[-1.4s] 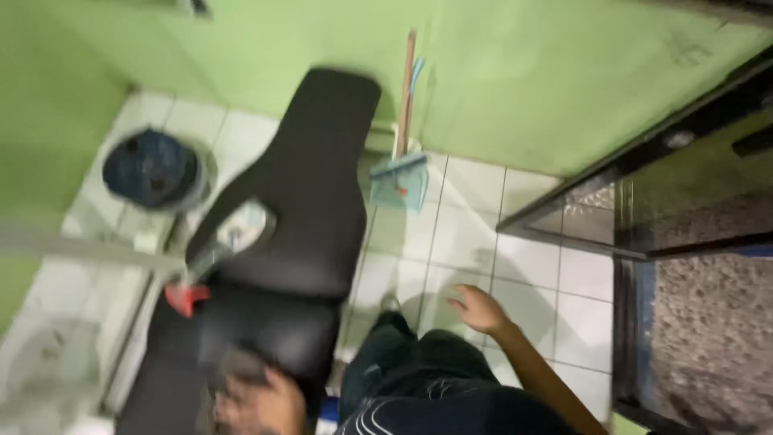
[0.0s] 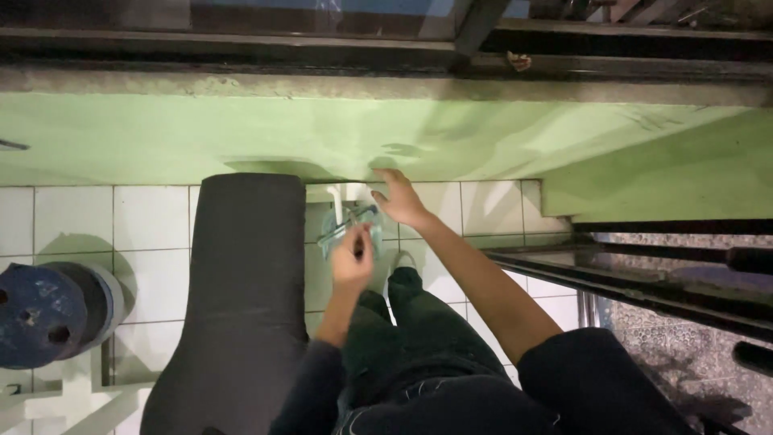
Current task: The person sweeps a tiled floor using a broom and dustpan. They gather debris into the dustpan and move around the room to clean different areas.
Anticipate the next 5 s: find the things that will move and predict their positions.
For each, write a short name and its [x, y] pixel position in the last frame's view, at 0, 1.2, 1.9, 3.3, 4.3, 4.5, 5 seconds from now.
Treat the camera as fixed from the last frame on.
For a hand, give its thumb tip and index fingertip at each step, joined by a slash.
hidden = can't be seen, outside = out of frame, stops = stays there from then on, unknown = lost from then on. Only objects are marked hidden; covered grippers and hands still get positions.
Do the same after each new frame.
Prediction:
teal broom with wooden handle: [354, 232] [344, 234] [338, 294] [378, 350] outside outside outside
teal long-handled dustpan: [351, 233] [347, 231] [349, 221] [380, 295] outside outside outside
left hand: [365, 235]/[371, 230] [356, 261]/[360, 267] [355, 284]/[359, 287] [383, 379]/[388, 368] outside outside outside
right hand: [371, 191]/[373, 169] [344, 251]/[345, 247] [380, 208]/[387, 210] [419, 381]/[429, 391] outside outside outside

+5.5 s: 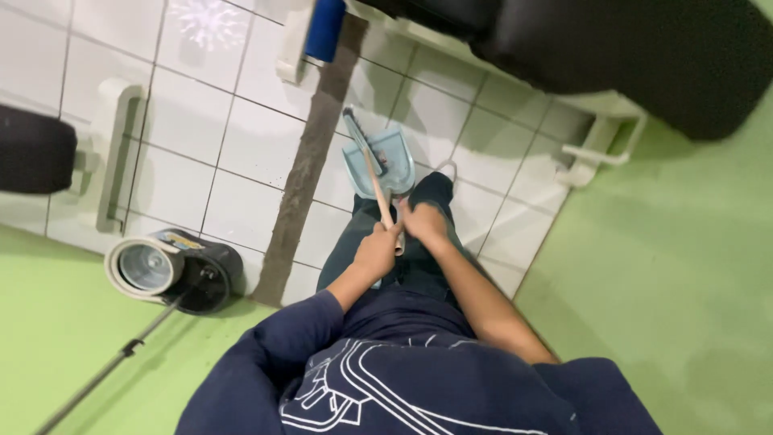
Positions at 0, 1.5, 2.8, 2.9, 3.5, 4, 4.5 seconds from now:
teal broom with wooden handle: [376, 187] [554, 223] [518, 177] [544, 189] [455, 126] [437, 121] [396, 122]
teal long-handled dustpan: [382, 172] [473, 185] [398, 171] [393, 171] [368, 173] [346, 176] [330, 183]
left hand: [400, 251]/[403, 225] [416, 252]/[396, 244] [349, 254]/[336, 257] [344, 256]/[336, 265] [327, 258]/[317, 264] [315, 266]/[305, 278] [311, 276]/[305, 287]
right hand: [402, 198]/[415, 217] [530, 240]/[531, 240] [523, 235]/[517, 229] [543, 234]/[544, 227] [445, 173]/[453, 153] [441, 180]/[448, 159] [414, 180]/[413, 157]

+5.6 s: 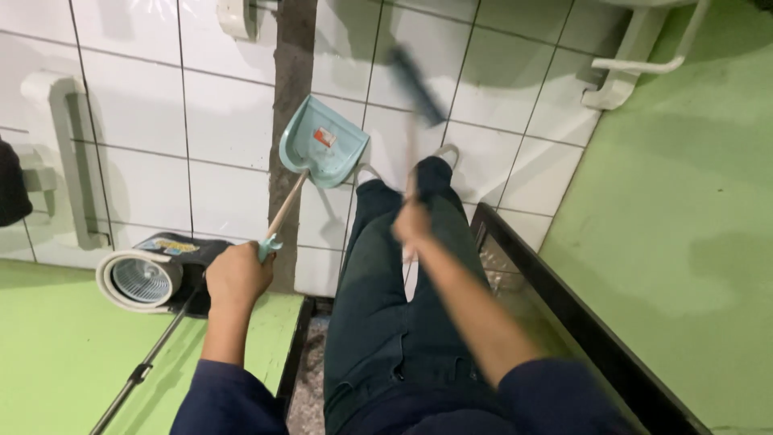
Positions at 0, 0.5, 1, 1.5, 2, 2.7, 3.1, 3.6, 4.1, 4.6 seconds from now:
teal broom with wooden handle: [412, 147] [476, 150] [435, 157] [398, 187] [571, 209] [313, 235] [464, 235] [352, 254] [458, 239] [580, 258]
teal long-handled dustpan: [318, 150] [310, 156] [298, 165] [299, 186] [299, 207] [268, 219] [265, 217] [287, 206] [341, 194] [509, 150]
left hand: [272, 259]/[256, 258] [261, 267]/[249, 263] [242, 276]/[229, 269] [246, 280]/[227, 278] [232, 303]/[215, 302] [211, 285]/[194, 284] [200, 292]/[181, 288] [201, 270]/[181, 263] [241, 243]/[219, 233] [387, 177]/[376, 155]
right hand: [404, 219]/[414, 200] [519, 205]/[519, 198] [418, 219]/[435, 180] [445, 246]/[454, 232] [576, 255]/[586, 241] [333, 286]/[333, 273] [484, 308]/[488, 287] [322, 316]/[330, 288] [461, 318]/[471, 295] [540, 279]/[545, 276]

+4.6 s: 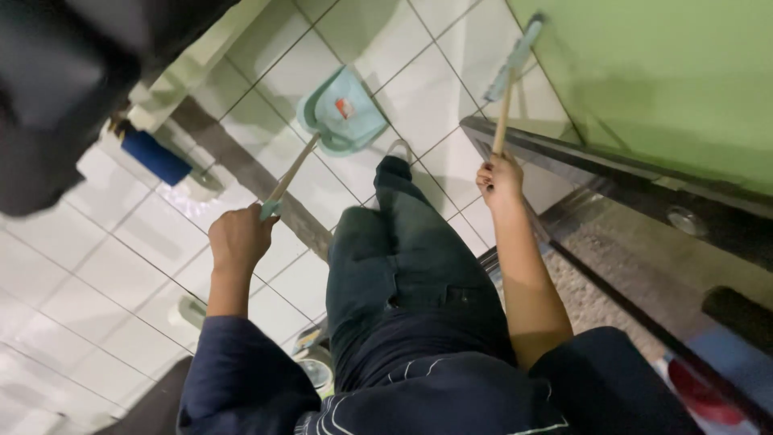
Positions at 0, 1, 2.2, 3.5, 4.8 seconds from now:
teal broom with wooden handle: [505, 106] [545, 129] [555, 131] [509, 49] outside
teal long-handled dustpan: [336, 118] outside outside outside outside
left hand: [274, 224]/[257, 219] outside outside outside outside
right hand: [491, 154]/[494, 148] [542, 150]/[545, 160] [523, 139]/[513, 134] [437, 65]/[453, 71] [413, 60]/[422, 62]

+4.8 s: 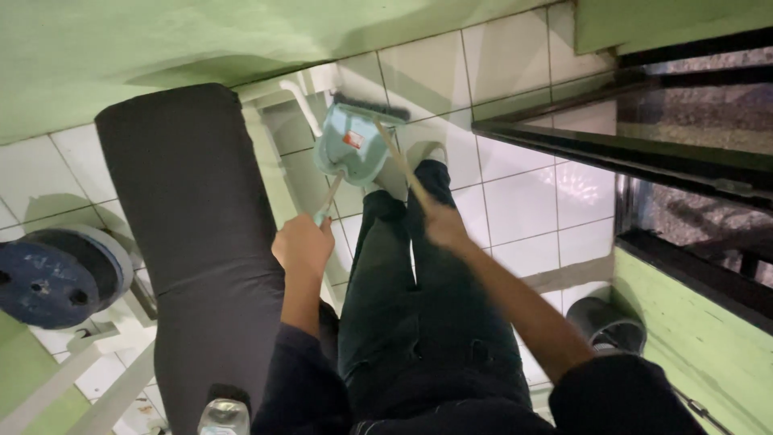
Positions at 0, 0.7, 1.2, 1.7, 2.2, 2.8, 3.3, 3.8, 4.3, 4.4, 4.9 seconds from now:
teal broom with wooden handle: [397, 157] [396, 165] [364, 190] [356, 170] [369, 210] [349, 173] [387, 211] [394, 264] [515, 261] [559, 262] [610, 207]
teal long-handled dustpan: [350, 150] [318, 163] [318, 173] [310, 198] [326, 233] [333, 258] [341, 267] [349, 287] [385, 275] [400, 271] [453, 262]
left hand: [329, 224]/[312, 237] [301, 234]/[290, 247] [304, 237]/[293, 251] [325, 286]/[318, 299] [356, 320]/[354, 330] [361, 345]/[363, 351] [365, 345]/[362, 353] [363, 352]/[357, 360] [378, 354]/[365, 358] [385, 350]/[372, 353] [419, 319]/[402, 322]
right hand: [428, 222]/[430, 207] [445, 227]/[439, 216] [402, 253]/[405, 234] [419, 215]/[410, 205] [453, 250]/[441, 235] [423, 208]/[404, 190] [477, 246]/[467, 237] [444, 309]/[436, 298] [594, 346]/[585, 325] [619, 348]/[612, 327] [598, 237]/[596, 235]

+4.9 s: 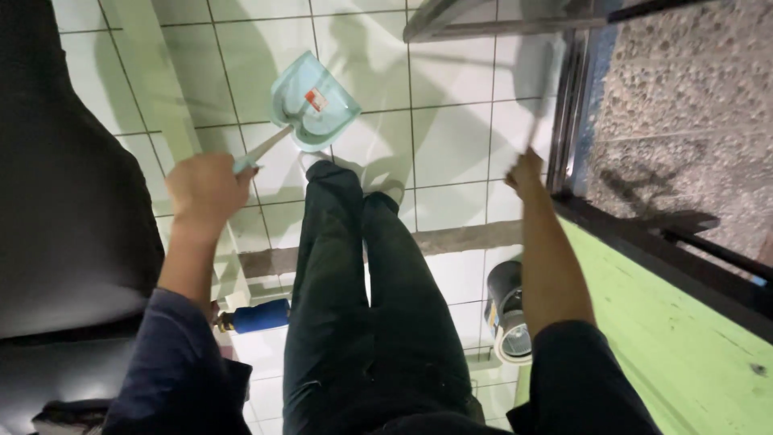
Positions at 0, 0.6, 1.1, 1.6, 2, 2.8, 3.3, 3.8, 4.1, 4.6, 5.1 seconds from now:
teal broom with wooden handle: [534, 121] [400, 149] [554, 204] [387, 189] [497, 233] [360, 164] [493, 218] [325, 171] [333, 137] outside [326, 215]
teal long-handled dustpan: [309, 108] [317, 109] [336, 123] [361, 126] [370, 128] [352, 132] [298, 126] [261, 130] [257, 130] [253, 150] [281, 222]
left hand: [248, 174]/[227, 180] [246, 157]/[221, 162] [248, 185]/[228, 183] [282, 187]/[259, 185] [271, 198]/[250, 188] [265, 201]/[240, 196] [213, 234]/[189, 234] [211, 240]/[190, 245] [210, 243]/[192, 248] [258, 301]/[248, 303] [320, 335]/[314, 340]
right hand: [518, 158]/[517, 156] [446, 223]/[438, 213] [543, 237]/[543, 238] [371, 252]/[379, 235] [510, 322]/[508, 307] [363, 248]/[369, 232] [491, 288]/[500, 284] [325, 249]/[334, 232] [400, 222]/[402, 213] [439, 66]/[440, 47] [390, 252]/[375, 233]

